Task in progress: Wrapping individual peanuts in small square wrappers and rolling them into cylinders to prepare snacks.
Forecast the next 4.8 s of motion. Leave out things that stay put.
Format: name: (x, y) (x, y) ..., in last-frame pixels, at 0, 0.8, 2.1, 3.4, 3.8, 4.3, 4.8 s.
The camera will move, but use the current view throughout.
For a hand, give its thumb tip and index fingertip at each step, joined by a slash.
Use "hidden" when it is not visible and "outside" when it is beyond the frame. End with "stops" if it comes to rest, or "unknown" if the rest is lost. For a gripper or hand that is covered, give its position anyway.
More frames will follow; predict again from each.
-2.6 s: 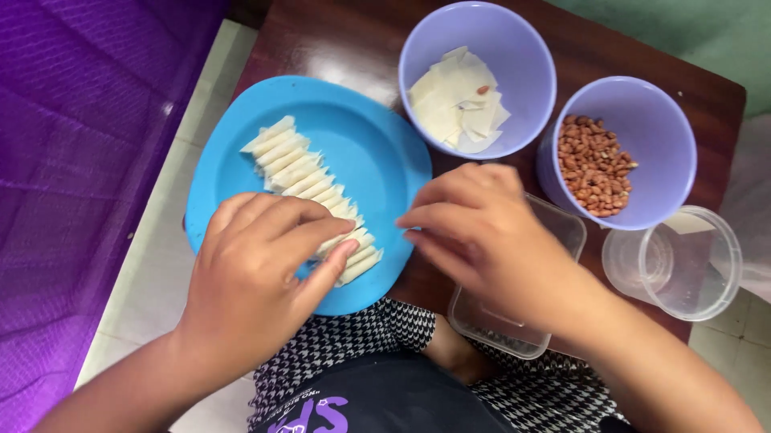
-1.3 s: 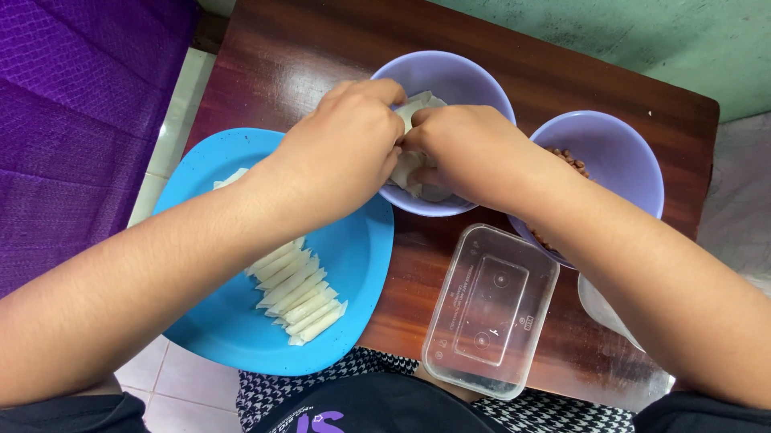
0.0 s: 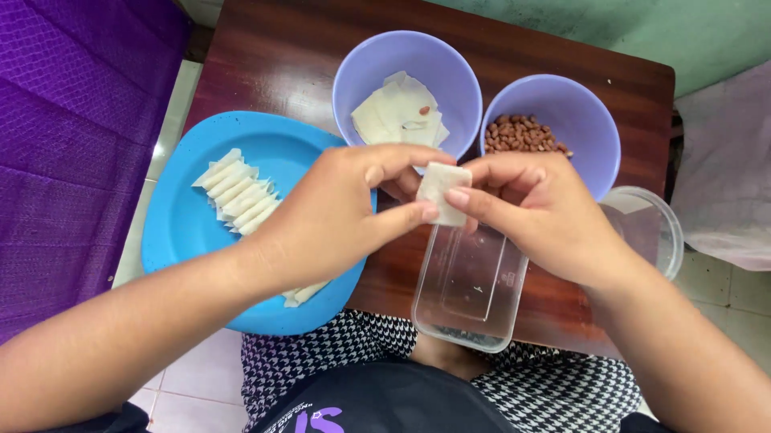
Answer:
small white square wrapper: (443, 194) (500, 243) (504, 249) (495, 258) (498, 291) (478, 282) (478, 282)
thin white square wrapper: (443, 194) (505, 244) (516, 251) (519, 260) (533, 268) (528, 269) (474, 265)
left hand: (420, 215)/(449, 169) (503, 257)/(499, 242) (514, 271)/(520, 258) (482, 253)/(488, 249) (500, 286)/(504, 281) (502, 258)/(509, 232) (454, 280)/(477, 260)
right hand: (458, 204)/(446, 195) (520, 270)/(530, 263) (515, 269)/(511, 261) (541, 267)/(530, 263) (562, 278)/(551, 272) (550, 277)/(543, 271) (488, 274)/(478, 265)

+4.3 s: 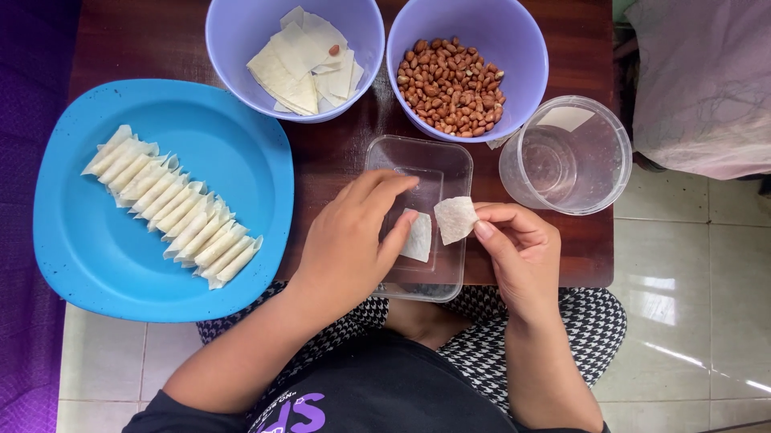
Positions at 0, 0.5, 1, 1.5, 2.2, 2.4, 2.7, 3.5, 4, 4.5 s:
small white square wrapper: (417, 237) (417, 237) (417, 237) (417, 237) (417, 237) (417, 237) (417, 237) (417, 237) (396, 231) (402, 227)
thin white square wrapper: (455, 219) (360, 225) (274, 85) hidden hidden hidden hidden hidden hidden hidden
left hand: (412, 212)/(416, 182) (333, 246)/(353, 220) (270, 100)/(265, 70) (391, 108)/(386, 113) (409, 85)/(405, 91) (414, 81)/(406, 90) (441, 93)/(436, 100) (404, 155)/(408, 151) (393, 241)/(390, 209) (398, 242)/(395, 223)
right hand: (478, 223)/(472, 218) (382, 232)/(372, 225) (293, 101)/(278, 71) (490, 110)/(479, 95) (484, 109)/(455, 97) (472, 116)/(458, 106) (467, 116)/(450, 110) (464, 140)/(460, 117) (414, 252)/(416, 231) (414, 254)/(414, 241)

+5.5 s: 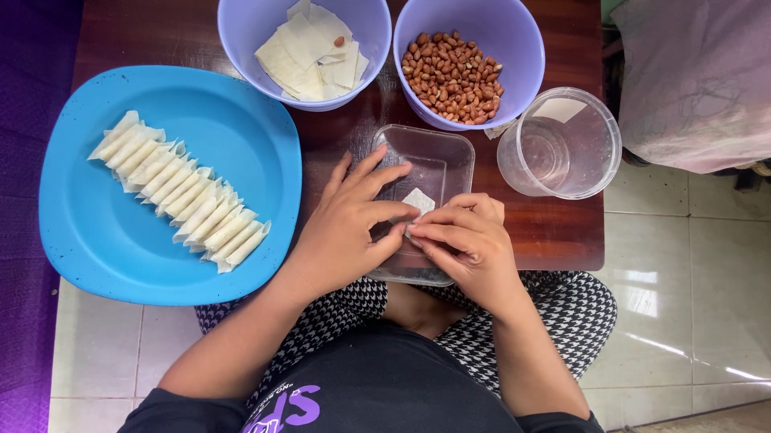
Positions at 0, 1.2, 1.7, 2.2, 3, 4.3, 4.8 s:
left hand: (401, 231)/(413, 216) (403, 236)/(405, 223) (400, 233)/(406, 228) (407, 242)/(408, 238) (404, 236)/(405, 231) stops

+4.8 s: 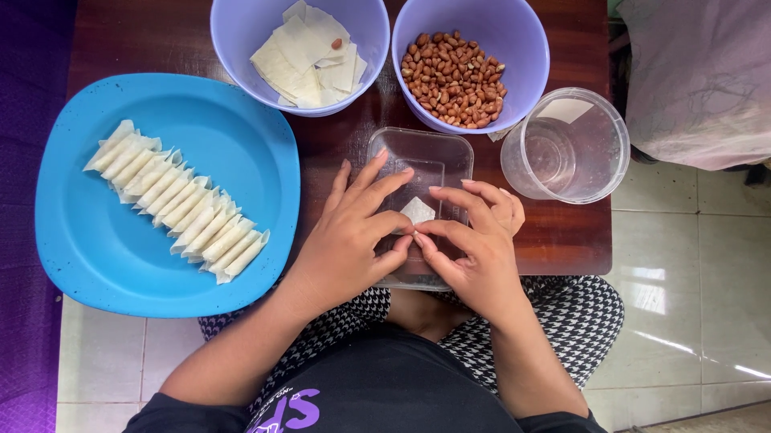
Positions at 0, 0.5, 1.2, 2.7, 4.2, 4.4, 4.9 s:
left hand: (404, 244)/(403, 236) (404, 242)/(401, 231) (405, 242)/(404, 229) (402, 231)/(399, 223) (400, 223)/(394, 217) (400, 223)/(394, 217) (408, 229)/(410, 213)
right hand: (418, 246)/(415, 231) (417, 247)/(416, 232) (419, 234)/(417, 225) (417, 236)/(414, 223) (413, 229)/(409, 211) stops

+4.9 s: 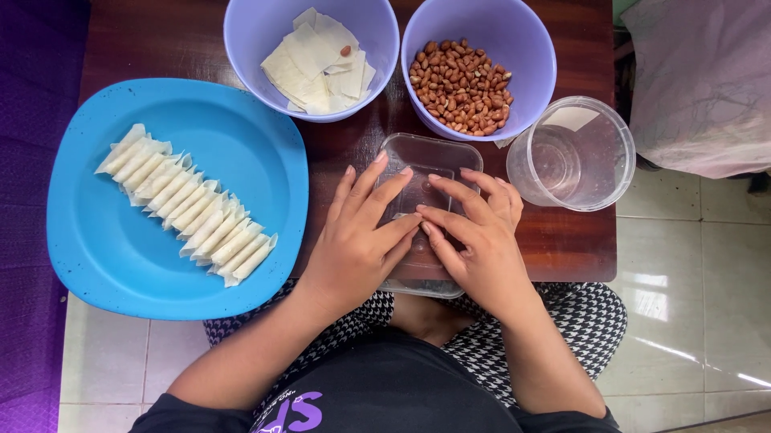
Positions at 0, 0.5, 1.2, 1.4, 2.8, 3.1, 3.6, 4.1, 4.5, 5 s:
small white square wrapper: (411, 216) (420, 220) (420, 221) (411, 222) (422, 224) (422, 225) (416, 234) (405, 297) (305, 351) (228, 356)
left hand: (414, 230)/(416, 214) (421, 237)/(419, 225) (419, 241)/(418, 227) (418, 239)/(422, 221) (418, 235)/(418, 216) (420, 237)/(419, 222) (424, 239)/(417, 230) (417, 312)/(414, 297) (315, 356)/(314, 353) (231, 364)/(236, 355)
right hand: (424, 231)/(417, 211) (599, 178)/(565, 155) (512, 226)/(485, 193) (443, 241)/(425, 219) (427, 238)/(424, 228) (428, 240)/(426, 234) (436, 242)/(430, 218) (435, 312)/(425, 288) (327, 358)/(313, 338) (233, 361)/(212, 348)

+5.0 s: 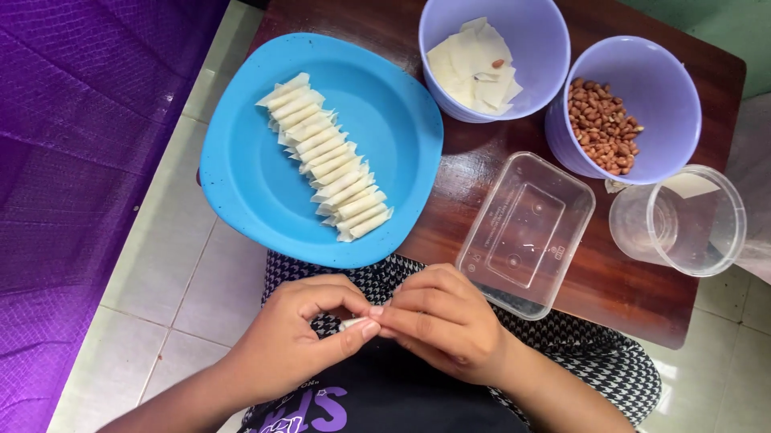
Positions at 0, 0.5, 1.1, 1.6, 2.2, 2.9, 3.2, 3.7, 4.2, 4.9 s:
small white square wrapper: (354, 322) (310, 221) (322, 225) (328, 227) (329, 225) (328, 223) (340, 219) (340, 219) hidden hidden
left hand: (371, 333)/(372, 325) (308, 238)/(305, 204) (309, 240)/(309, 228) (311, 242)/(307, 231) (311, 239)/(311, 229) (314, 239)/(309, 237) (311, 237)/(307, 233) (342, 242)/(339, 236) (434, 117)/(433, 103) (429, 117)/(427, 89)
right hand: (384, 331)/(376, 314) (331, 227)/(316, 210) (331, 229)/(330, 226) (333, 233)/(340, 228) (334, 226)/(340, 221) (334, 220)/(337, 216) (342, 220)/(341, 215) (372, 245)/(370, 233) (553, 169)/(544, 137) (473, 125)/(466, 105)

